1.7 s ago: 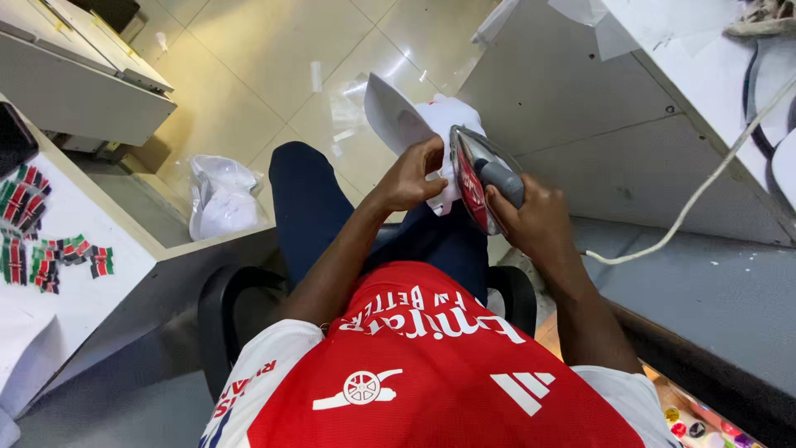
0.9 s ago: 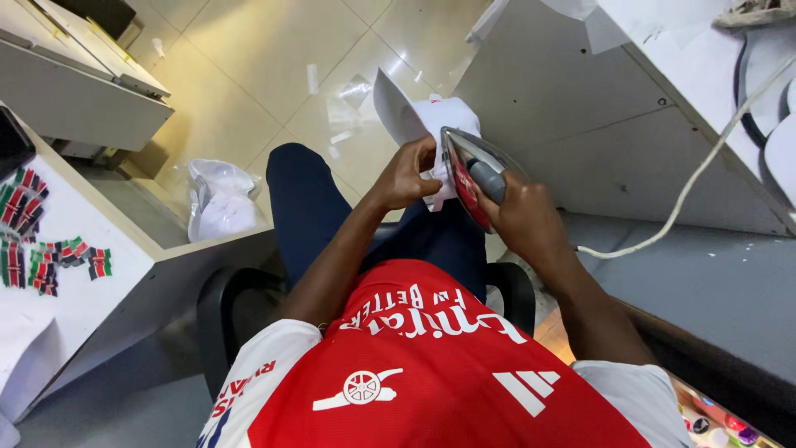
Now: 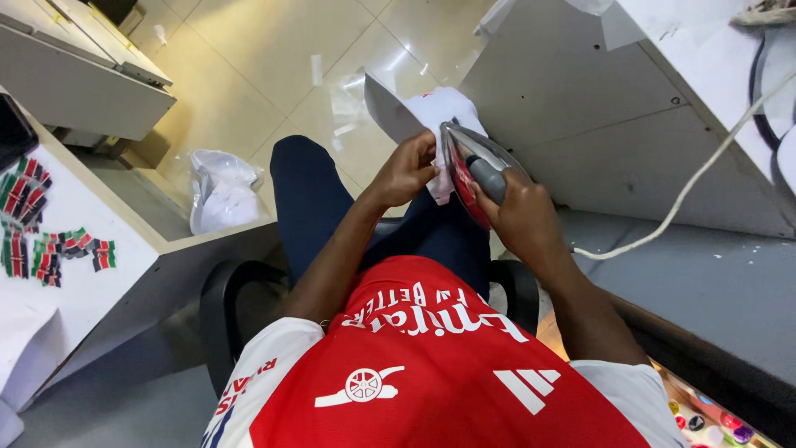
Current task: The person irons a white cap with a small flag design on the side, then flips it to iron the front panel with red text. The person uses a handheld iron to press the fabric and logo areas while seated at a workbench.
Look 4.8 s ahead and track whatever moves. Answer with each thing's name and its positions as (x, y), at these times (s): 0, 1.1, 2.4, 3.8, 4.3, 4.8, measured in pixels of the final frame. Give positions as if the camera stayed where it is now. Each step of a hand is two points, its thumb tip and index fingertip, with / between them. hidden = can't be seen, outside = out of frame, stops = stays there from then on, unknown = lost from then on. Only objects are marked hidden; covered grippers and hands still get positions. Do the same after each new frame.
left hand: (439, 169)/(462, 135) (442, 166)/(459, 139) (438, 160)/(455, 124) (435, 158)/(445, 125) (435, 158)/(440, 123) (439, 149)/(440, 116)
right hand: (476, 186)/(498, 187) (470, 186)/(494, 185) (469, 192)/(494, 184) (474, 179)/(491, 185) (471, 172)/(493, 182) (482, 166)/(503, 180)

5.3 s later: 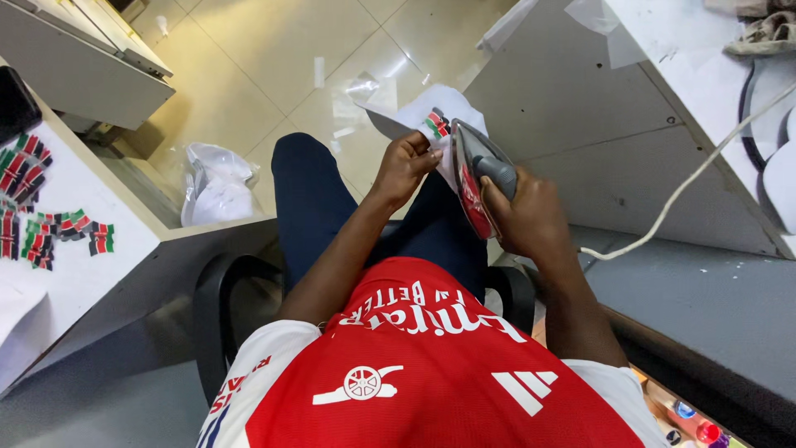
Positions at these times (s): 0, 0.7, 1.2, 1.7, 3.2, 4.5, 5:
red and grey clothes iron: (480, 175) (480, 178) (471, 179) (481, 172) (488, 160) (479, 172) (475, 169)
left hand: (445, 152)/(447, 131) (441, 159)/(449, 141) (440, 165)/(448, 159) (441, 159)/(453, 135) (440, 151)/(446, 114) (444, 156)/(448, 122) (443, 153)/(452, 117)
right hand: (482, 179)/(503, 186) (479, 182)/(494, 194) (469, 179)/(488, 187) (482, 172)/(503, 183) (493, 159)/(509, 173) (481, 173)/(500, 185) (474, 172)/(491, 185)

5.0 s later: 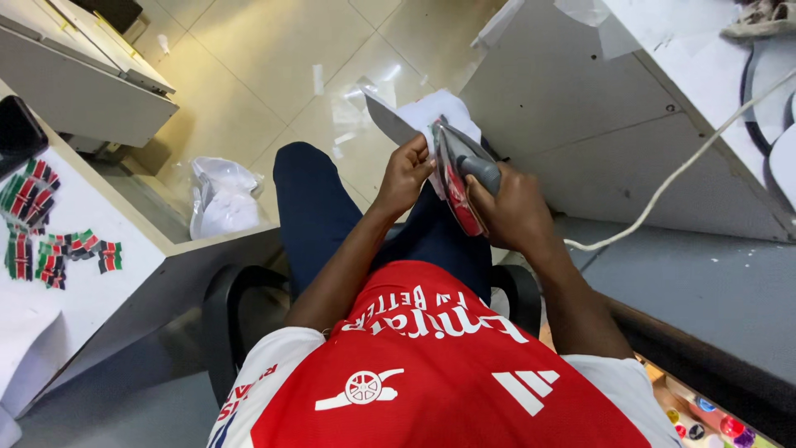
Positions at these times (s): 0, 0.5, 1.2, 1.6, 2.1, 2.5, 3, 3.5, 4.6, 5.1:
white cap with flag and red text: (429, 121) (426, 121) (434, 153) (443, 156) (443, 167) (443, 185) (437, 185) (434, 169) (426, 148) (427, 173)
red and grey clothes iron: (466, 174) (468, 173) (655, 120) (758, 68) (724, 70) stops
clear transfer film piece: hidden hidden hidden hidden hidden (445, 159) (439, 160) (482, 137) hidden hidden
left hand: (439, 158)/(446, 121) (436, 161)/(441, 125) (419, 172)/(433, 143) (437, 175)/(443, 148) (439, 179)/(446, 159) (440, 190)/(453, 161) (433, 191)/(447, 160) (425, 183)/(435, 145) (437, 187)/(437, 134) (434, 178)/(437, 144)
right hand: (468, 176)/(487, 187) (469, 175)/(489, 189) (701, 109)/(685, 125) outside/(774, 99) (775, 147)/(794, 140) (449, 150)/(443, 141) (451, 153)/(447, 150) (503, 119)/(507, 120) (433, 161)/(427, 147) (432, 152)/(427, 145)

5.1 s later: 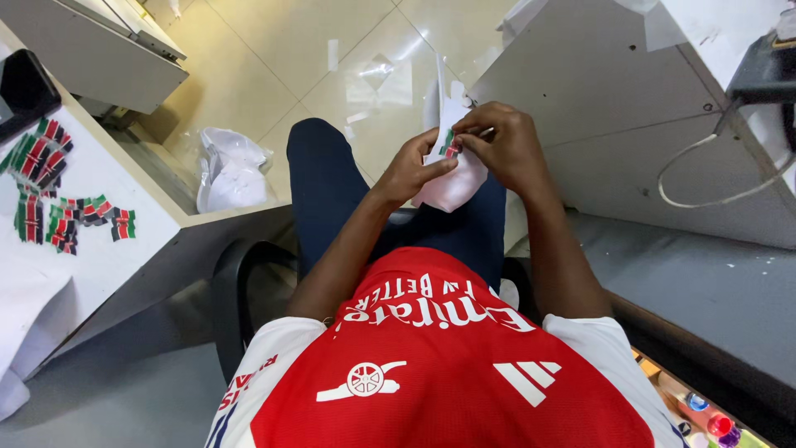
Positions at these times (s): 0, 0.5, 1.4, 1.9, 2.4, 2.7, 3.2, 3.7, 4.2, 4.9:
white cap with flag and red text: (450, 156) (451, 153) (460, 151) (450, 127) (457, 106) (464, 97) (465, 100) (462, 110) (465, 111) (458, 103)
red and grey clothes iron: (769, 66) (769, 66) (769, 66) (784, 59) (575, 157) (498, 161) (499, 162) (495, 166) (497, 174) (501, 164)
left hand: (456, 161)/(461, 126) (455, 168)/(461, 136) (442, 133)/(456, 136) (437, 122)/(451, 130) (446, 105)/(461, 111) (458, 113)/(474, 113) (453, 119)/(484, 121) (439, 128)/(477, 117) (439, 131)/(479, 117) (448, 137)/(470, 124)
right hand: (458, 134)/(454, 125) (452, 143)/(451, 125) (514, 129)/(554, 90) outside/(794, 72) (584, 164)/(608, 179) (497, 178)/(516, 185) (510, 160)/(517, 178) (502, 168)/(516, 187) (505, 176)/(517, 193) (515, 157)/(520, 185)

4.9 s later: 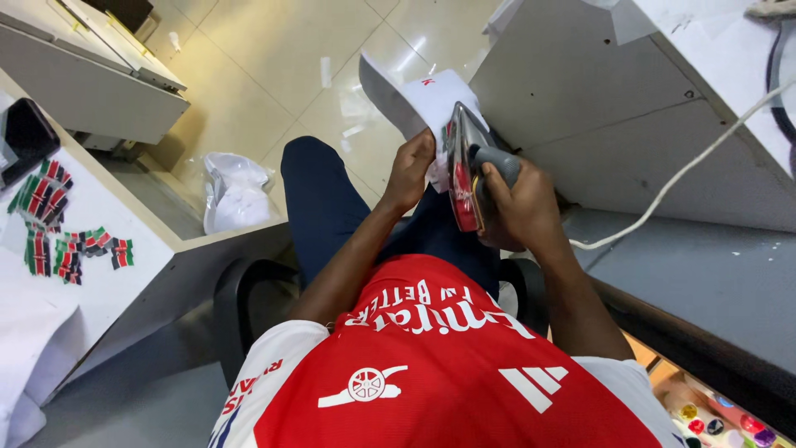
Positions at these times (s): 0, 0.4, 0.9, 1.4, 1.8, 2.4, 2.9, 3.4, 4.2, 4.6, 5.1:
white cap with flag and red text: (433, 107) (440, 105) (441, 105) (441, 113) (442, 107) (437, 102) (428, 110) (441, 135) (450, 154) (450, 167) (454, 134)
red and grey clothes iron: (475, 164) (470, 162) (473, 165) (473, 173) (468, 176) (465, 169) (464, 168) (726, 88) (756, 68) stops
clear transfer film piece: hidden hidden hidden hidden hidden hidden hidden hidden hidden (446, 155) (489, 92)
left hand: (425, 142)/(447, 127) (412, 129)/(442, 112) (402, 123)/(435, 105) (421, 134)/(439, 113) (420, 136)/(434, 112) (421, 139)/(439, 114) (421, 141)/(436, 117) (409, 133)/(427, 131) (429, 142)/(446, 152) (426, 147)/(449, 153) (433, 141)/(450, 136)
right hand: (488, 156)/(497, 184) (474, 165)/(491, 182) (474, 170)/(495, 186) (474, 183)/(495, 198) (471, 177)/(489, 196) (469, 168)/(487, 191) (473, 162)/(487, 187) (794, 105)/(760, 110) (673, 130)/(685, 99) (451, 150)/(451, 144) (512, 92)/(511, 93)

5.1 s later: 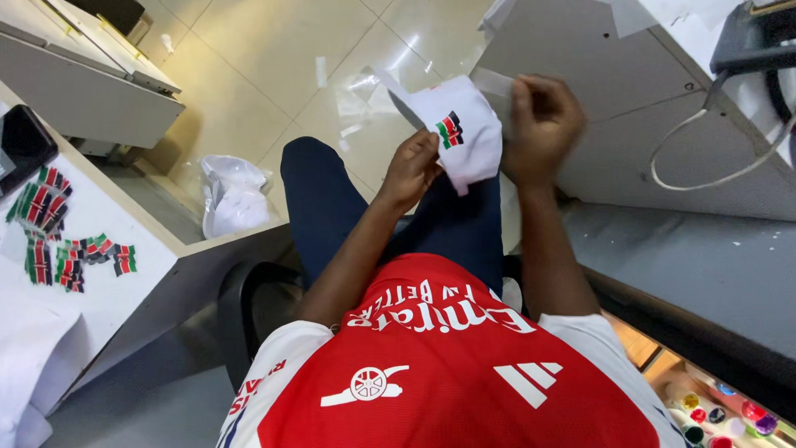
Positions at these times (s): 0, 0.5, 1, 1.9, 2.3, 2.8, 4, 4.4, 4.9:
white cap with flag and red text: (458, 128) (441, 146) (430, 119) (420, 126) (431, 131) (422, 125) (429, 125) (440, 128) (434, 119)
clear transfer film piece: (494, 83) (449, 98) (506, 40) (485, 31) hidden hidden hidden hidden hidden
left hand: (437, 135)/(453, 131) (432, 132)/(455, 129) (433, 145)/(433, 119) (445, 164)/(448, 122) (427, 157)/(429, 132) (425, 153)/(438, 135) (446, 192)/(464, 174) (396, 217)/(407, 150) (377, 170)/(378, 147)
right hand: (517, 83)/(516, 84) (453, 80)/(451, 79) (505, 78)/(510, 57) (470, 105)/(477, 54) (521, 86)/(492, 47) (486, 89)/(468, 59) (541, 88)/(470, 99) (498, 107)/(483, 104) (467, 191)/(469, 140)

